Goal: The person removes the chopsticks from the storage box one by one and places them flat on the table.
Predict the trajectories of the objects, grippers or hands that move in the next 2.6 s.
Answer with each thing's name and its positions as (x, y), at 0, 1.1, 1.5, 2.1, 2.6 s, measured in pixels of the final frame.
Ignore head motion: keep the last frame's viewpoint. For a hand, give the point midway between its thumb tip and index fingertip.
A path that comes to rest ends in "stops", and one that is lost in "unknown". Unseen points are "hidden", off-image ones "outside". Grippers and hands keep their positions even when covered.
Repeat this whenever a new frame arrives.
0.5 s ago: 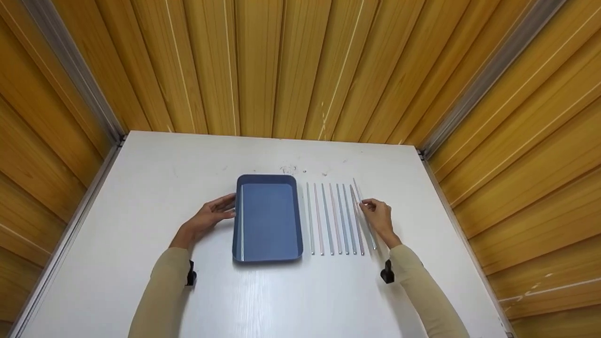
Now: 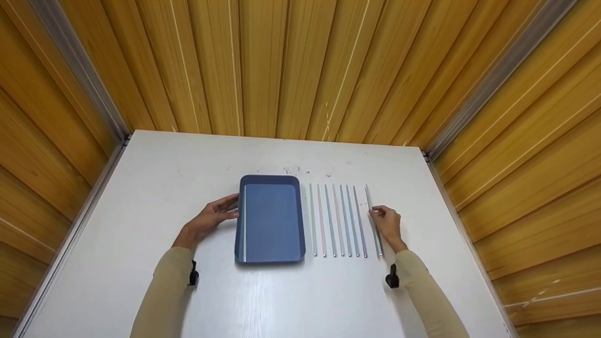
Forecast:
right hand: (376, 213) (373, 214) (371, 210) (325, 192) (276, 200)

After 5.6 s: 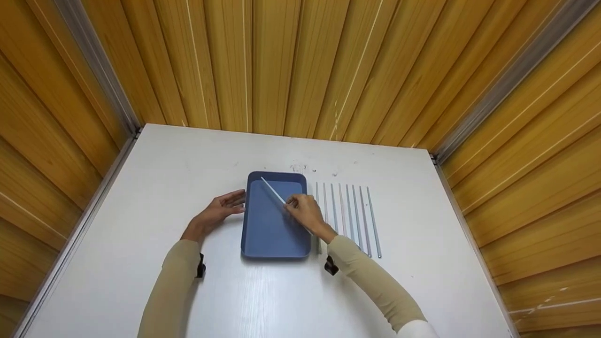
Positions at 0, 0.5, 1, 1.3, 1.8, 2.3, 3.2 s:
pale green chopstick: (286, 205) (302, 202) (322, 199) (339, 202) (362, 202) (378, 205) (383, 217)
right hand: (290, 207) (305, 206) (328, 204) (344, 205) (367, 206) (381, 206) (388, 216)

